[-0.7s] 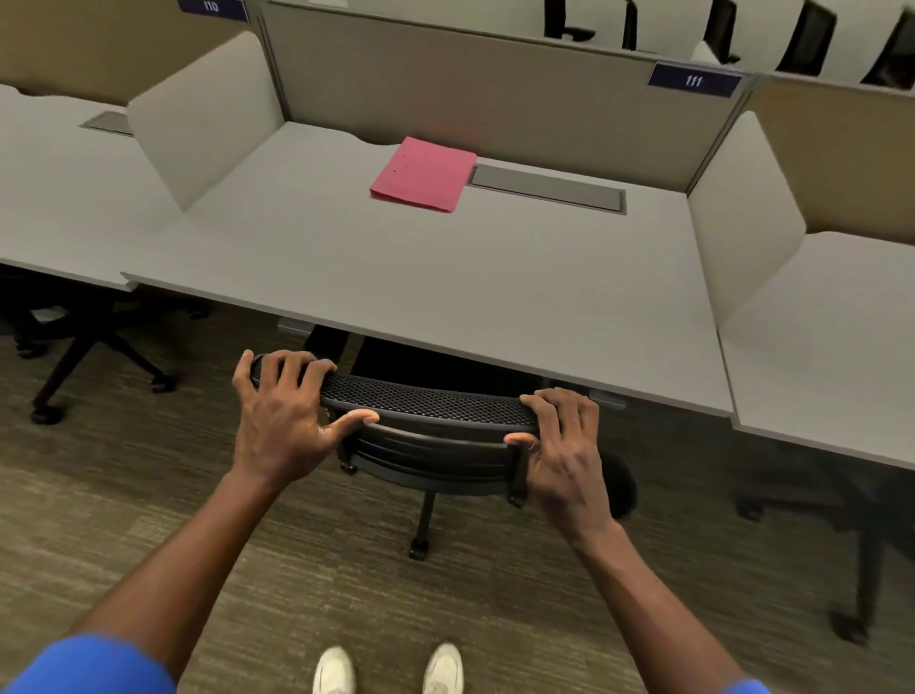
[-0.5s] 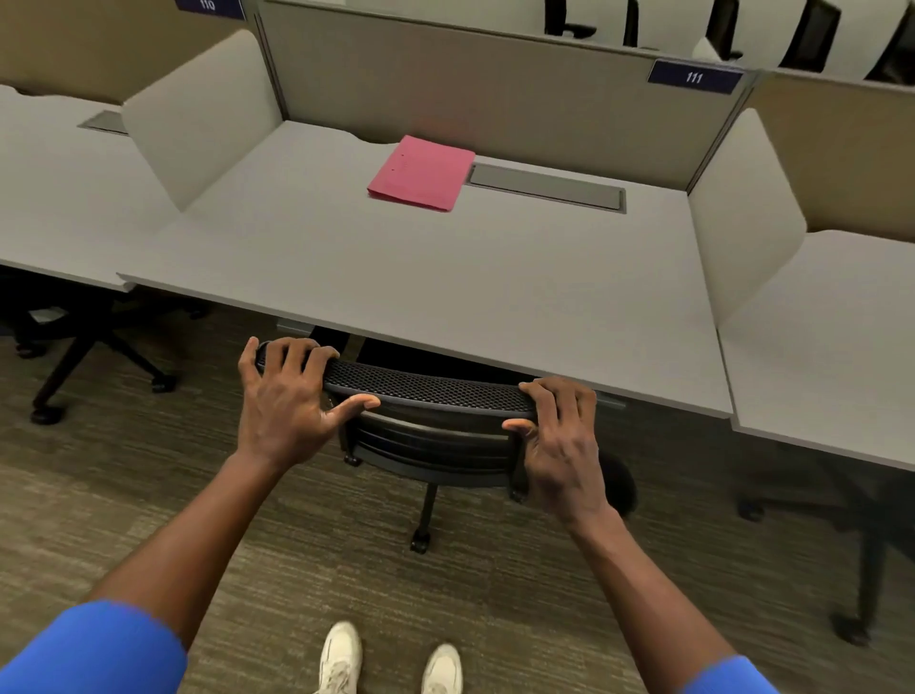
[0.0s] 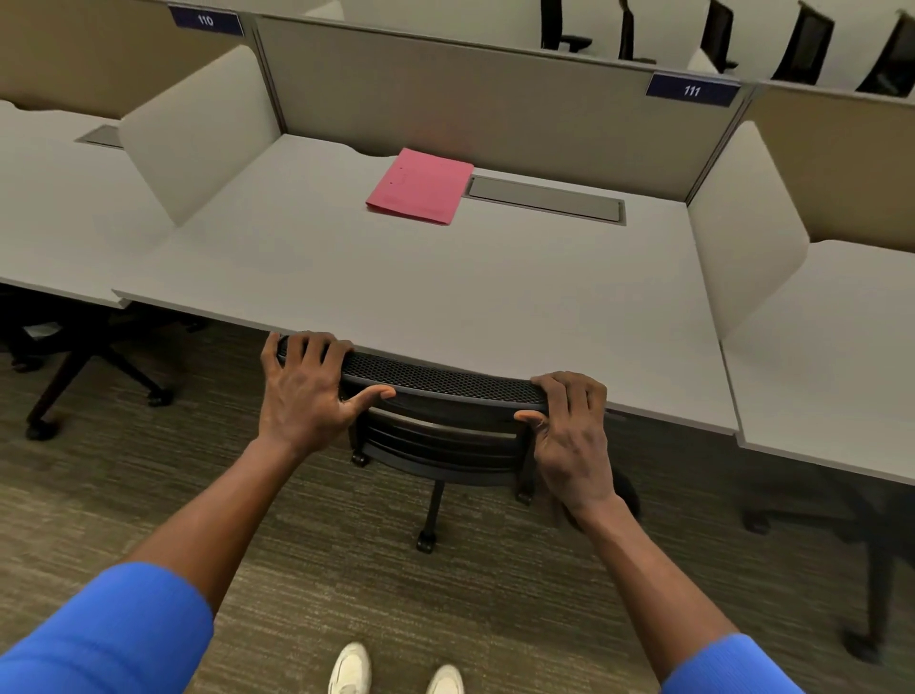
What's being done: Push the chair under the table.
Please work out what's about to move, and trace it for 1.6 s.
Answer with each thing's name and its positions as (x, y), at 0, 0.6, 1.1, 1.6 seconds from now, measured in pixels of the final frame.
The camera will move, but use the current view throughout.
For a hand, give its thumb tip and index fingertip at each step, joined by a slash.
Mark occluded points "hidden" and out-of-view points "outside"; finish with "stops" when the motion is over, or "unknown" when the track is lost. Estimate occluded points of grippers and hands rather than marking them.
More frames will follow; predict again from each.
black mesh office chair: (439, 426) (433, 401) (415, 396) (416, 390)
left hand: (385, 388)/(346, 357) (376, 367)/(337, 335) (365, 356)/(325, 325) (371, 354)/(331, 324)
right hand: (530, 408)/(539, 382) (516, 386)/(530, 353) (501, 380)/(515, 351) (506, 378)/(521, 349)

